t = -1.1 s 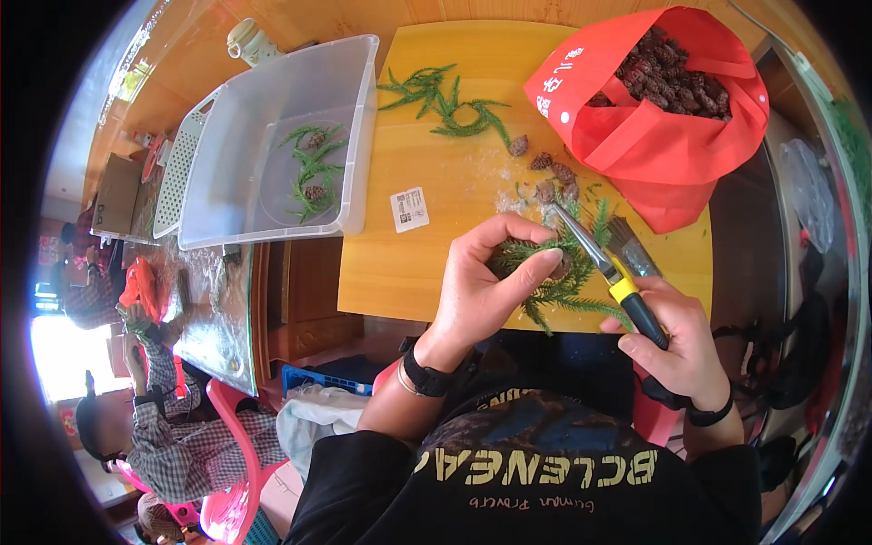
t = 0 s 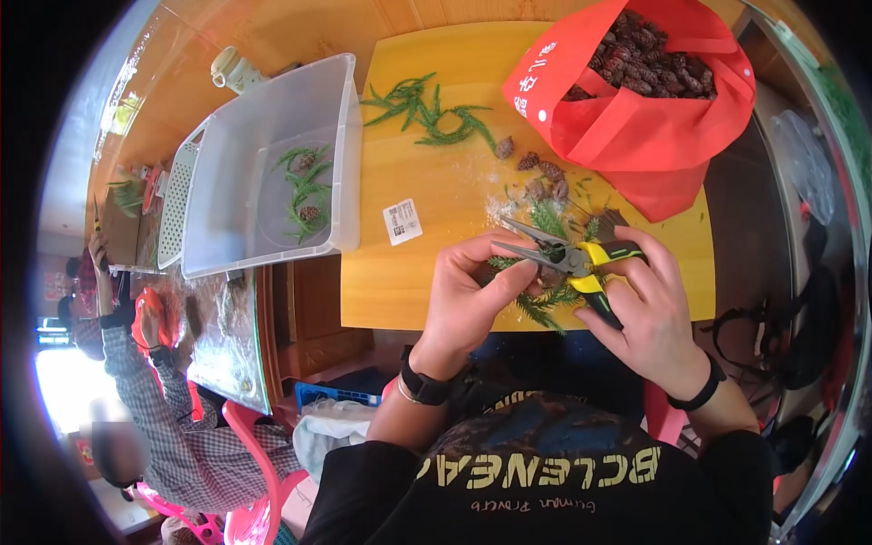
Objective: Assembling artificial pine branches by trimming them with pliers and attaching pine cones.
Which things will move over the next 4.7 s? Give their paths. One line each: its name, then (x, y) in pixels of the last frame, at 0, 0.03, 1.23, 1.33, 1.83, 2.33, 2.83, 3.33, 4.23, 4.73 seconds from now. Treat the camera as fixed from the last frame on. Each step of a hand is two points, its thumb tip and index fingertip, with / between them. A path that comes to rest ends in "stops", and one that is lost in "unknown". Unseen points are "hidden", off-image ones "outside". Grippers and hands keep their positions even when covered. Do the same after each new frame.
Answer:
yellow and black needle-nose pliers: (578, 260) (578, 260) (562, 242) (561, 242) (547, 250) (549, 254) (548, 250) (583, 227) (580, 204) (594, 277)
green artificial pine sprig with pine cone: (545, 272) (545, 272) (535, 261) (535, 262) (524, 275) (525, 278) (524, 275) (521, 272) (528, 292) (505, 327)
left hand: (530, 267)/(535, 260) (529, 267)/(535, 260) (517, 249)/(521, 251) (517, 251)/(517, 250) (507, 249)/(514, 250) (511, 259)/(514, 254) (508, 252)/(514, 251) (502, 254)/(506, 246) (513, 277)/(518, 268) (486, 292)/(488, 301)
right hand: (591, 312)/(609, 288) (591, 311)/(610, 290) (593, 289)/(603, 256) (593, 287)/(602, 255) (571, 297)/(587, 281) (571, 296)/(587, 278) (573, 297)/(587, 278) (606, 283)/(596, 269) (608, 256)/(602, 232) (637, 305)/(646, 288)

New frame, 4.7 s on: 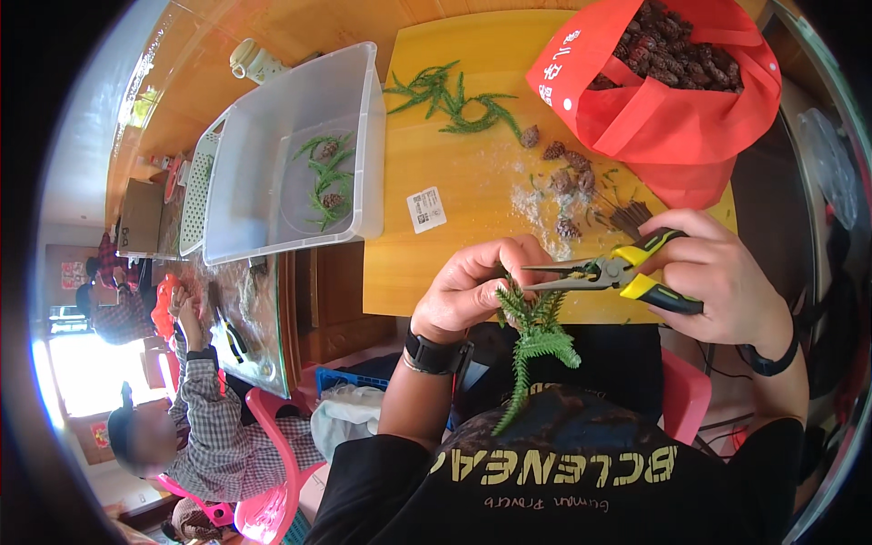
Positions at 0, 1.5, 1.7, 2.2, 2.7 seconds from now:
yellow and black needle-nose pliers: (620, 272) (613, 287) (620, 280) (642, 237) (645, 233)
green artificial pine sprig with pine cone: (529, 322) (523, 327) (526, 322) (538, 277) (536, 270)
left hand: (511, 285)/(512, 294) (514, 289)/(519, 300) (515, 286)/(522, 293) (531, 250)/(537, 243) (524, 244)/(529, 232)
right hand: (663, 304)/(672, 286) (658, 308)/(670, 289) (658, 309)/(674, 289) (664, 291)/(656, 280) (666, 288)/(657, 273)

